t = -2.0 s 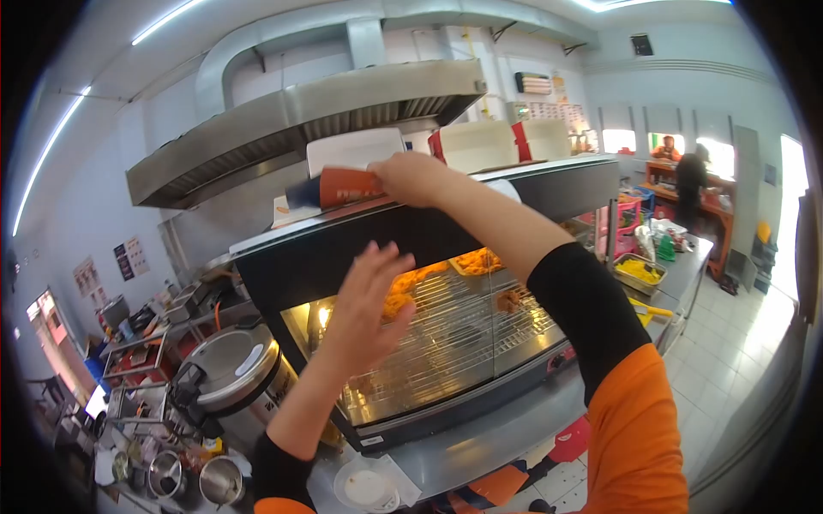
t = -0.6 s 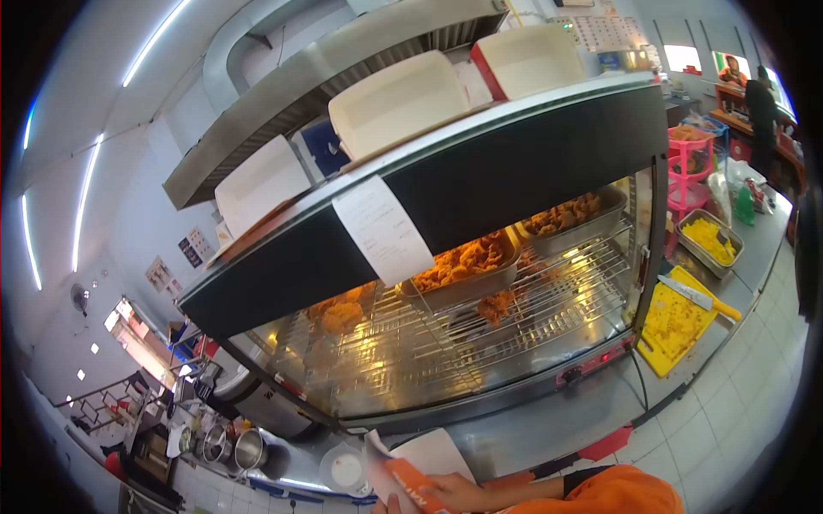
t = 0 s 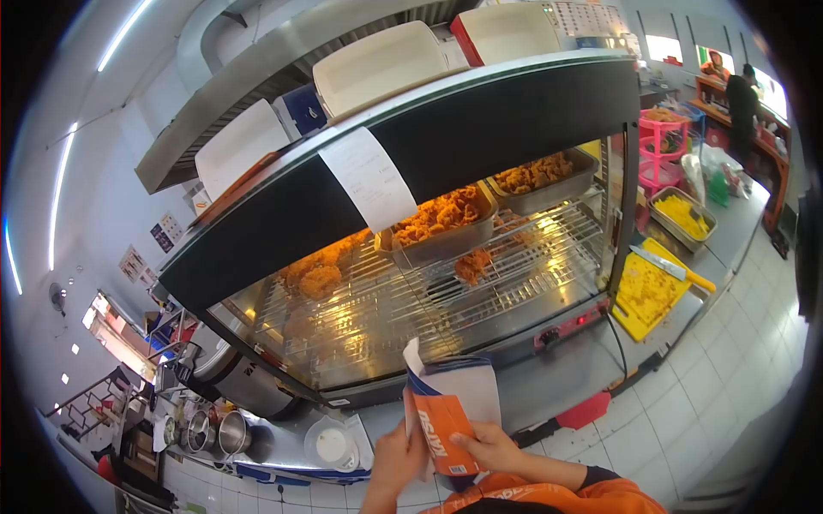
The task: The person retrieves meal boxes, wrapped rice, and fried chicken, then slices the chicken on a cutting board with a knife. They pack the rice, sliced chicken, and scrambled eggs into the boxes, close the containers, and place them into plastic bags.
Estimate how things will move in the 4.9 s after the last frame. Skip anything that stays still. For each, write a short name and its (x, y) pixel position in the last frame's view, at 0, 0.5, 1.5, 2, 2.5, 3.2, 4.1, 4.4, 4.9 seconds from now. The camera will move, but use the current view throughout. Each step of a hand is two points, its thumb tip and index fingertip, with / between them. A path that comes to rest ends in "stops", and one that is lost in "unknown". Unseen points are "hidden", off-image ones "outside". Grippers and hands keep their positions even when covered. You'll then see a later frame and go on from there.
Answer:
orange and blue meal box: (450, 418) (463, 381) (501, 413) (504, 420) (563, 385) (549, 375) stops
orange and blue meal box: hidden hidden hidden (485, 413) (449, 431) (433, 394) stops
orange and blue meal box: hidden (405, 394) (217, 167) (364, 72) stops
left hand: (417, 430)/(414, 423) (371, 424)/(367, 403) (197, 207)/(169, 205) (493, 429)/(496, 388) (463, 406)/(466, 397) (419, 427)/(413, 410) (358, 484)/(335, 475) outside outside/(260, 513)
right hand: (449, 440)/(443, 434) (402, 490)/(380, 475) (532, 431)/(518, 418) (506, 428)/(495, 419) (612, 386)/(600, 377) (631, 273)/(623, 283) (352, 488)/(333, 487) (296, 513)/(288, 513) outside

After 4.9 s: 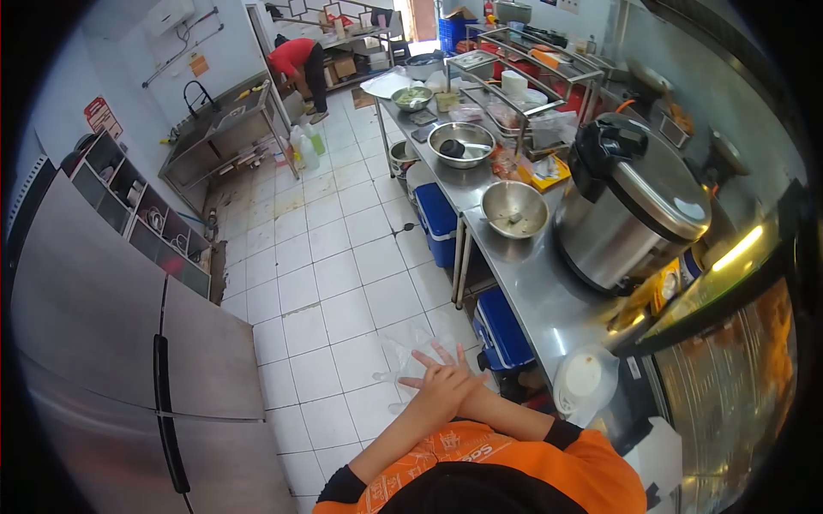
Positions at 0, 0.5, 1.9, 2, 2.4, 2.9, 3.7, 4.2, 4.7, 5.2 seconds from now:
rice cooker lid: (649, 173) (649, 173) (720, 130) (722, 131) (722, 132) (710, 122) (677, 191) stops
paper-wrapped rice portion: hidden hidden (654, 215) (651, 232) (656, 254) (654, 217) (644, 456) (635, 459) stops
paper-wrapped rice portion: hidden hidden hidden hidden hidden hidden (663, 459) (658, 479) outside hidden
sliding glass door: (727, 398) (727, 398) (727, 398) (727, 398) (727, 398) (727, 398) (727, 398) (727, 398) (727, 398) (742, 390)
left hand: (464, 393)/(483, 373) (556, 284)/(579, 276) (689, 38)/(696, 43) (688, 37)/(695, 43) (683, 36)/(692, 42) (687, 37)/(697, 42) (612, 144)/(628, 129) (614, 136)/(610, 116) (602, 142)/(594, 120) (606, 440)/(624, 410)
right hand: (419, 399)/(402, 370) (518, 243)/(530, 211) (661, 224)/(656, 219) (653, 242)/(649, 237) (647, 262)/(646, 260) (649, 221)/(649, 216) (655, 456)/(649, 455) (657, 479)/(653, 481) (646, 510)/(650, 511) (713, 401)/(722, 379)

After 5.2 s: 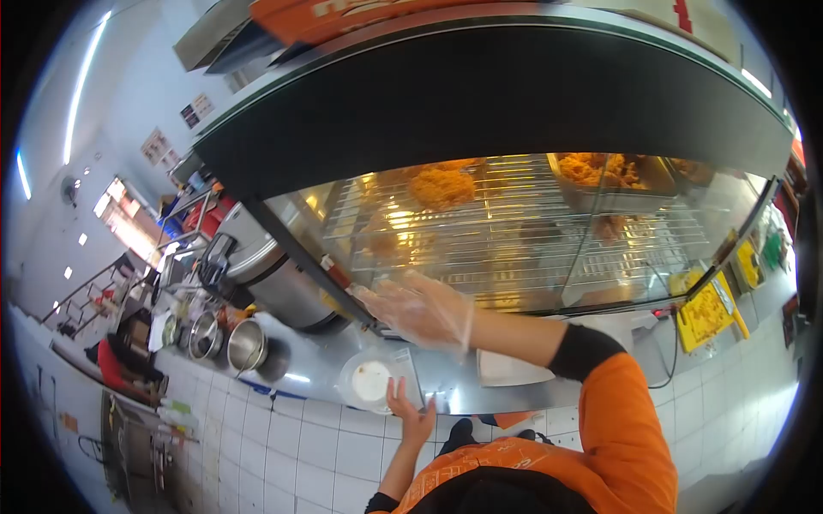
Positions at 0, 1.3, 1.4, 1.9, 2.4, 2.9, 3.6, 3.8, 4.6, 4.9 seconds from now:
sliding glass door: (450, 238) (507, 235) (507, 235) (507, 235) (507, 235) (507, 235) hidden hidden (656, 262) (637, 240)
breaded fried chicken cutlets: (441, 188) (441, 188) (441, 188) (419, 191) hidden hidden (461, 238) (555, 309) (696, 452) (713, 390)
left hand: (425, 401)/(393, 381) (402, 431)/(406, 429) (404, 431)/(407, 429) (378, 466)/(379, 466) (373, 447)/(375, 446) (369, 455)/(373, 454) (381, 436)/(385, 434) (402, 431)/(403, 429) (569, 284)/(576, 273) (556, 279)/(554, 271)
right hand: (390, 317)/(370, 298) (444, 249)/(430, 220) (439, 233)/(426, 198) (411, 214)/(419, 176) (387, 157)/(387, 138) (396, 158)/(395, 149) (465, 236)/(473, 213) (551, 328)/(598, 293) (694, 460)/(706, 456) (712, 399)/(722, 391)

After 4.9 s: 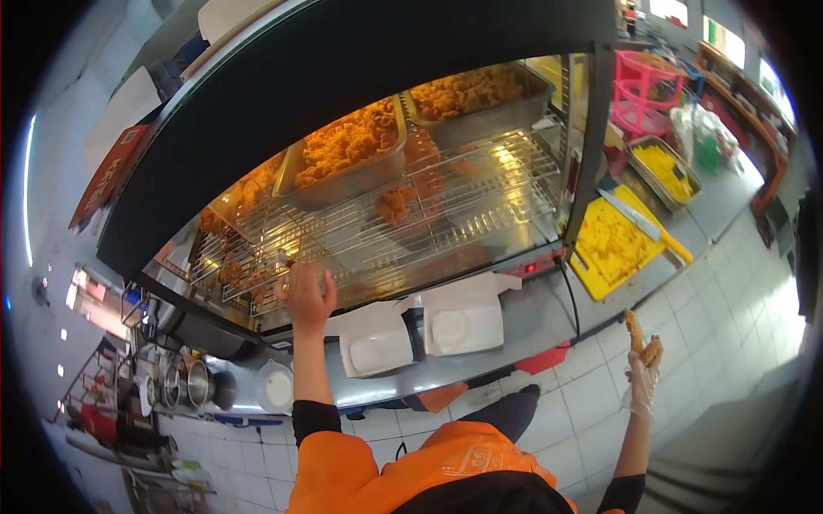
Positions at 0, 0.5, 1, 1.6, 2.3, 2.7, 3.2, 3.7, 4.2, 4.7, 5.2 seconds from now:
sliding glass door: (386, 212) (298, 251) (327, 242) hidden hidden hidden hidden hidden hidden hidden hidden
breaded fried chicken cutlets: (642, 339) (632, 247) (642, 234) (643, 235) (623, 240) (617, 240) (625, 251) stops
yellow-handled knife: (646, 226) (646, 226) (646, 226) (646, 226) (646, 226) (639, 218) (626, 223) (625, 230) (630, 221) stops
left hand: (325, 274)/(317, 268) (277, 311)/(258, 304) (486, 331)/(472, 313) (652, 257)/(647, 236) (647, 247)/(629, 216) (647, 240)/(623, 214) (627, 204)/(604, 185) (610, 190)/(608, 184) (621, 174)/(618, 168) (619, 180)/(616, 180) (618, 180)/(612, 186)
right hand: (634, 354)/(654, 338) (640, 261)/(638, 229) (661, 232)/(649, 207) (674, 229)/(652, 207) (641, 194)/(636, 186) (666, 236)/(666, 225) (658, 240)/(656, 238) (651, 251)/(645, 244) (656, 251)/(651, 243) (650, 251)/(643, 239) (654, 244)/(645, 232)

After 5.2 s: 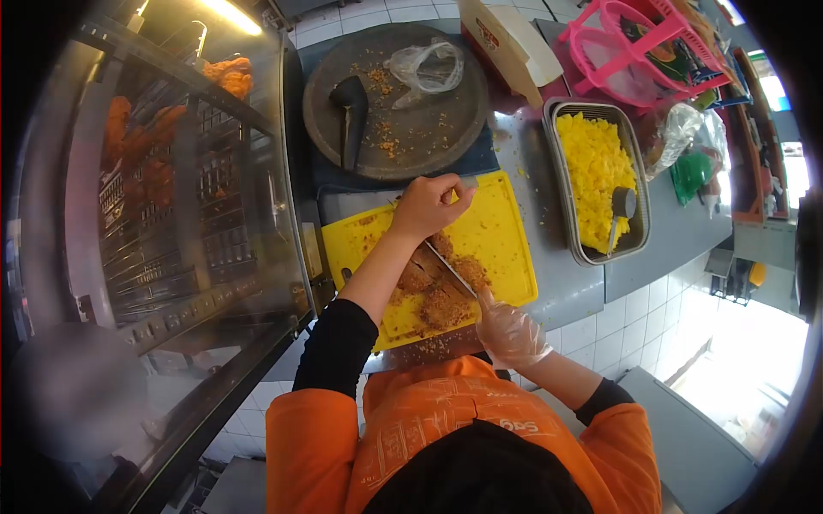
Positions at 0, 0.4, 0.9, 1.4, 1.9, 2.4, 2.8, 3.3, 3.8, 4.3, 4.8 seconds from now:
yellow-handled knife: (453, 271) (465, 277) (473, 264) (463, 261) (471, 278) (484, 270) (478, 266) (500, 268) (489, 269) (485, 297) (445, 294)
left hand: (474, 192)/(457, 196) (499, 205)/(478, 205) (505, 200)/(483, 200) (485, 201)/(462, 200) (500, 218)/(483, 217) (516, 205)/(496, 207) (505, 203)/(486, 205) (538, 206)/(516, 207) (521, 209)/(501, 210) (523, 219)/(515, 217) (447, 209)/(443, 211)
right hand: (485, 322)/(484, 292) (493, 318)/(496, 297) (505, 323)/(506, 300) (503, 324)/(495, 284) (499, 314)/(499, 291) (510, 315)/(514, 302) (508, 313)/(509, 293) (525, 312)/(528, 302) (517, 312)/(518, 303) (512, 342)/(516, 332) (483, 340)/(481, 323)

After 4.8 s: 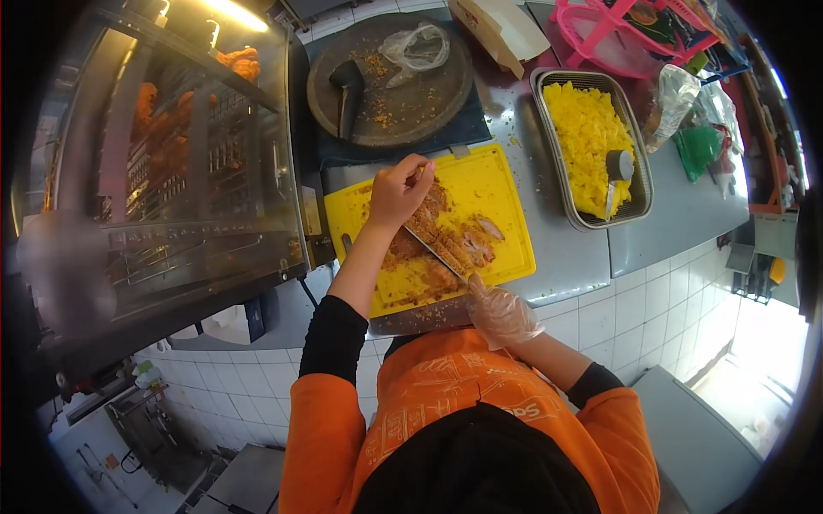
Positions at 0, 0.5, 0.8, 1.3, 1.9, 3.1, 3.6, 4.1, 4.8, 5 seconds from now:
yellow-handled knife: (435, 253) (434, 262) (474, 219) (429, 246) (421, 252) (407, 258) (409, 266) (415, 269) (536, 223) (536, 223)
left hand: (430, 166)/(427, 169) (419, 205)/(410, 182) (433, 304)/(405, 245) (437, 275)/(393, 233) (405, 166)/(406, 153) (403, 173)/(397, 166) (389, 171)/(386, 163) (387, 180)/(383, 164) (376, 356)/(373, 347) (373, 393)/(367, 384)
right hand: (477, 307)/(476, 289) (466, 312)/(474, 298) (495, 286)/(502, 269) (472, 309)/(472, 290) (469, 295)/(465, 281) (449, 316)/(445, 292) (448, 316)/(447, 291) (444, 305)/(450, 288) (422, 291)/(442, 227) (415, 294)/(436, 230)

